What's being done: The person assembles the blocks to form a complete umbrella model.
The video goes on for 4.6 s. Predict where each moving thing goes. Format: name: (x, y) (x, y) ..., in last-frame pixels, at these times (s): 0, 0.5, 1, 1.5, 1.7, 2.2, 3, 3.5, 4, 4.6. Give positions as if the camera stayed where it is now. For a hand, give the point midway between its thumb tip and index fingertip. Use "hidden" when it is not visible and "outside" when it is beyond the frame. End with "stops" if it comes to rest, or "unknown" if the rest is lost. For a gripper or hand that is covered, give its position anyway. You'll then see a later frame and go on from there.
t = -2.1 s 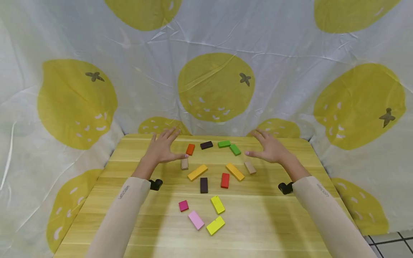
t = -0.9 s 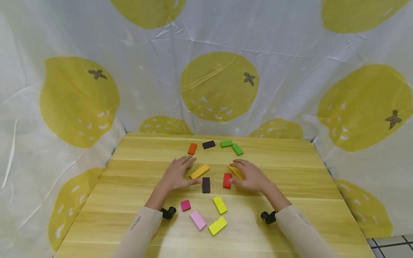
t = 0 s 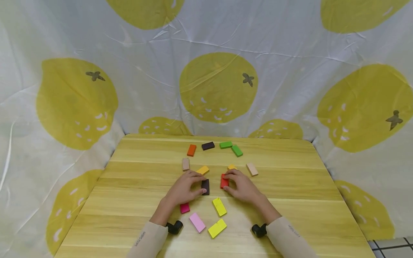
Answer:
red block: (225, 181) (222, 180) (220, 179) (217, 176) stops
dark brown block: (206, 187) (206, 187) (210, 189) (214, 192) (215, 193) stops
left hand: (202, 186) (202, 188) (206, 190) (211, 193) (212, 193) (213, 192) (213, 188) stops
right hand: (219, 183) (216, 181) (215, 179) (212, 176) (212, 176) (213, 176) (213, 177) (214, 176) (214, 176) (217, 178)

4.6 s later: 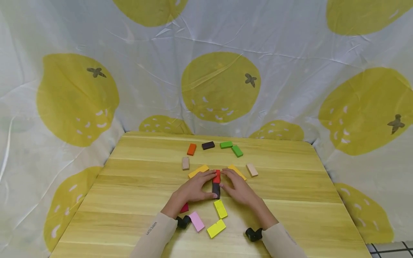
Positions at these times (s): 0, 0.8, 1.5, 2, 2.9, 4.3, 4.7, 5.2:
long orange-yellow block: (237, 172) (237, 172) (237, 172) (237, 172) (237, 172) (234, 171) (234, 171) (230, 167)
right hand: (217, 178) (216, 207) (212, 208) (214, 204) (214, 204) (228, 174) (230, 172) (225, 167)

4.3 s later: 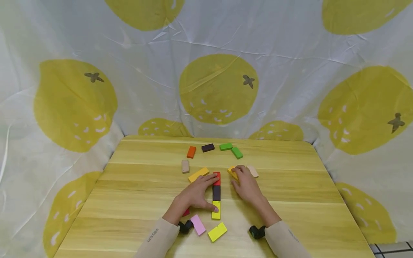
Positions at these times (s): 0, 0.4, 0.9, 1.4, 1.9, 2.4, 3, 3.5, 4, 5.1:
long orange-yellow block: (234, 173) (234, 173) (230, 169) (226, 169) (225, 169) (225, 170) (225, 170) (223, 170) stops
right hand: (228, 176) (230, 174) (224, 169) (221, 169) (220, 171) (220, 171) (221, 172) (218, 175) (215, 185) (215, 187)

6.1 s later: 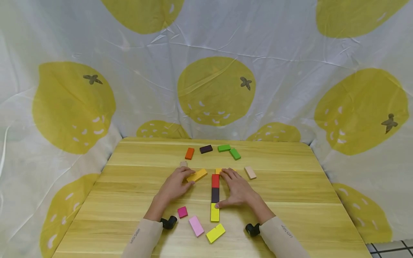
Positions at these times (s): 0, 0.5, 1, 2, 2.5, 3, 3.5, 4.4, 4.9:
long orange-yellow block: (197, 176) (197, 174) (201, 172) (207, 170) stops
small magenta block: (183, 212) (183, 212) (185, 208) (187, 204) stops
left hand: (190, 178) (193, 178) (195, 175) (200, 172) (207, 174) (209, 179) (212, 182) (214, 190) (214, 190)

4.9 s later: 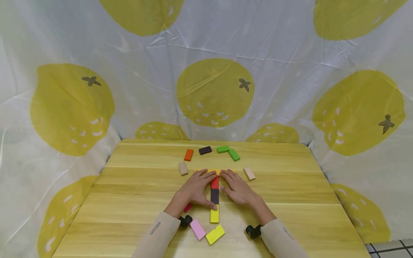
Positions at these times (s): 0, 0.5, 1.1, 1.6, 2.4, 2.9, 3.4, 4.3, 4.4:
plain wooden block: (249, 173) (249, 173) (246, 174) (248, 173) (241, 170) stops
right hand: (217, 180) (223, 177) (241, 176) (245, 174) (236, 169) (234, 171) (234, 172) (235, 164) (234, 162)

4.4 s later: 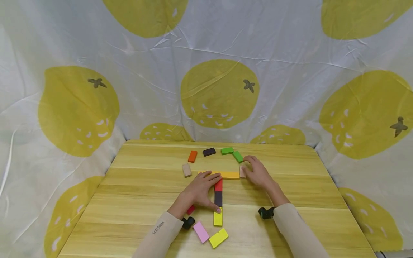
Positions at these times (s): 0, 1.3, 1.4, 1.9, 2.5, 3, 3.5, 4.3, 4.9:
right hand: (239, 164) (236, 160) (235, 160) (236, 159) (235, 159) (235, 159) (236, 160) (229, 155) (223, 156)

